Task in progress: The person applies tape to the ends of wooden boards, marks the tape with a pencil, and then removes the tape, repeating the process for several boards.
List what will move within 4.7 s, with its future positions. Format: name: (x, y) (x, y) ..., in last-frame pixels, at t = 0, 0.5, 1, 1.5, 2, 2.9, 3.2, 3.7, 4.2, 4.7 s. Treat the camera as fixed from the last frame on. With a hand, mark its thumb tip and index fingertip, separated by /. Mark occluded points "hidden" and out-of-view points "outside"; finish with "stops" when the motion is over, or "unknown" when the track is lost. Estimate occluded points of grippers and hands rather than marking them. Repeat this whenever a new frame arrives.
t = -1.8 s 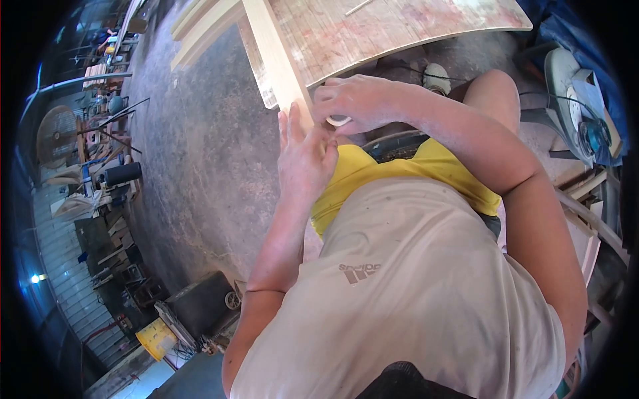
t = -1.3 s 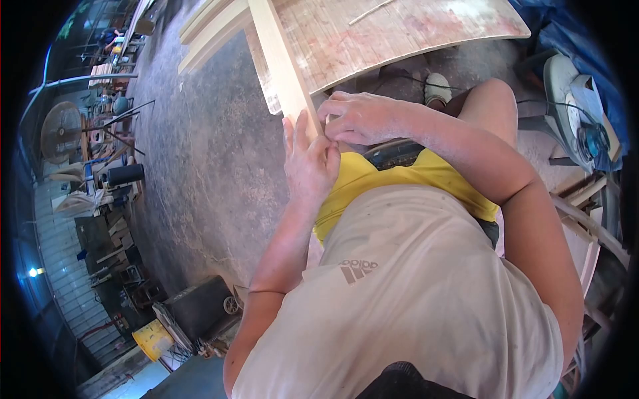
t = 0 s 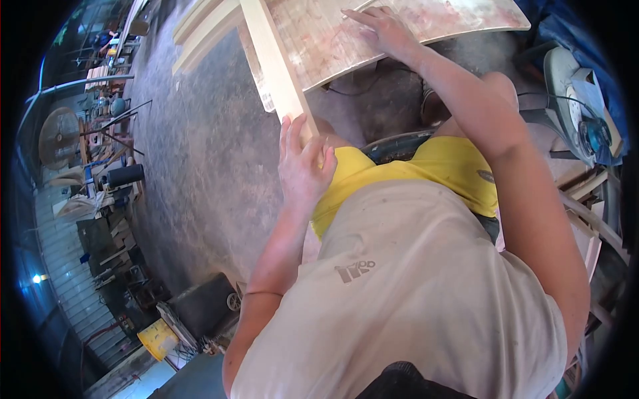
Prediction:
long curved pale wooden board: (259, 22) (261, 24) (259, 25) (259, 26) (259, 28) (259, 24) (256, 14) (255, 28) (225, 18) (210, 15)
pale wooden pencil: (359, 6) (359, 6) (359, 6) (359, 6) (359, 6) (359, 6) (359, 6) (359, 6) outside outside
left hand: (328, 151)/(322, 143) (329, 153)/(324, 141) (329, 153)/(326, 138) (329, 153)/(311, 120) (332, 156)/(306, 119) (325, 150)/(305, 115) (318, 135)/(282, 100) (274, 119)/(316, 102) (266, 103)/(314, 80) (208, 56)/(295, 7)
right hand: (358, 44)/(347, 17) (339, 149)/(324, 134) (330, 149)/(323, 141) (328, 149)/(326, 148) (324, 147)/(325, 147) (317, 129)/(327, 124) (320, 119)/(329, 125) outside outside (335, 133)/(321, 140)

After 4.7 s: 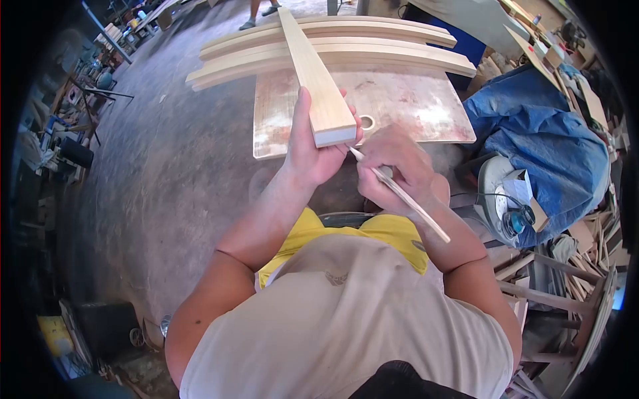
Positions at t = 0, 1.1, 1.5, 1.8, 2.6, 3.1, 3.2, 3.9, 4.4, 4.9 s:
long curved pale wooden board: (309, 66) (309, 60) (309, 59) (309, 64) (326, 70) (319, 85) (313, 87) (308, 104) (343, 66) (335, 22)
pale wooden pencil: (399, 193) (379, 185) (405, 176) (422, 148) (449, 195) (522, 200) (516, 195) (402, 125) (369, 47) (359, 4)
left hand: (295, 90)/(349, 93) (296, 72)/(351, 82) (294, 74)/(349, 82) (304, 90)/(351, 94) (333, 74)/(356, 85) (275, 66)/(288, 62) (277, 73)/(288, 67) (323, 97)/(328, 91) (332, 59)/(344, 58) (298, 85)/(289, 78)
right hand: (364, 164)/(368, 160) (348, 137)/(360, 142) (368, 133)/(377, 129) (396, 116)/(385, 114) (410, 184)/(401, 179) (508, 187)/(501, 184) (509, 173)/(503, 171) (405, 127)/(409, 97) (371, 79)/(378, 56) (366, 35)/(371, 20)

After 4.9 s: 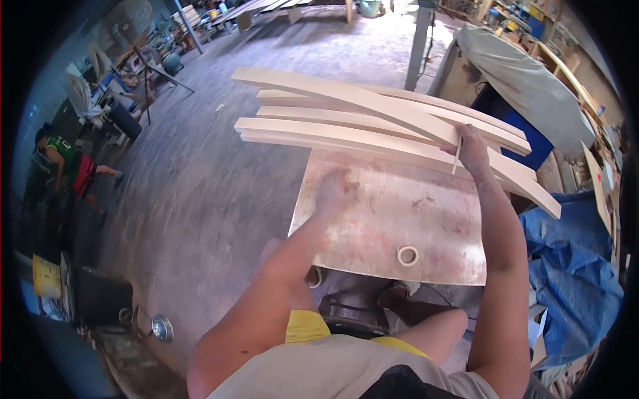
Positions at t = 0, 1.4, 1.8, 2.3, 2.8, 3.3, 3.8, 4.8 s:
long curved pale wooden board: (414, 119) (389, 122) (408, 128) (405, 127) (394, 124) (393, 127) stops
pale wooden pencil: (457, 155) (443, 139) (405, 188) (422, 172) stops
right hand: (445, 148)/(456, 128) (439, 139)/(437, 124) (411, 191)/(406, 181) (407, 136)/(409, 118) (405, 138)/(403, 122) (407, 132)/(407, 122) (411, 127)/(423, 132) (431, 240)/(435, 231)

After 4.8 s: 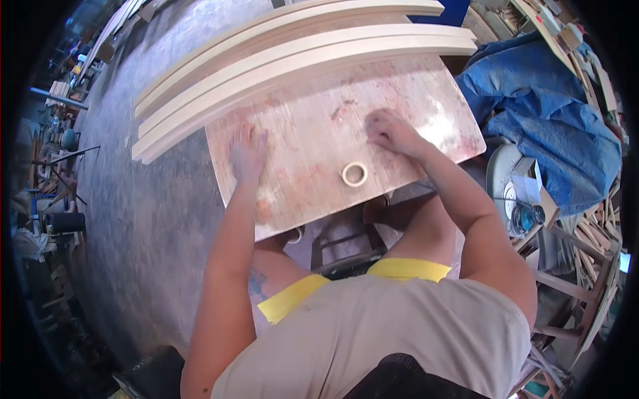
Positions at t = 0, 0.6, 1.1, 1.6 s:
roll of masking tape: (354, 175) (354, 175) (358, 123) (358, 123)
right hand: (371, 145)/(370, 133) (352, 194)/(341, 157) (305, 47)/(301, 28) (298, 29)/(288, 13)

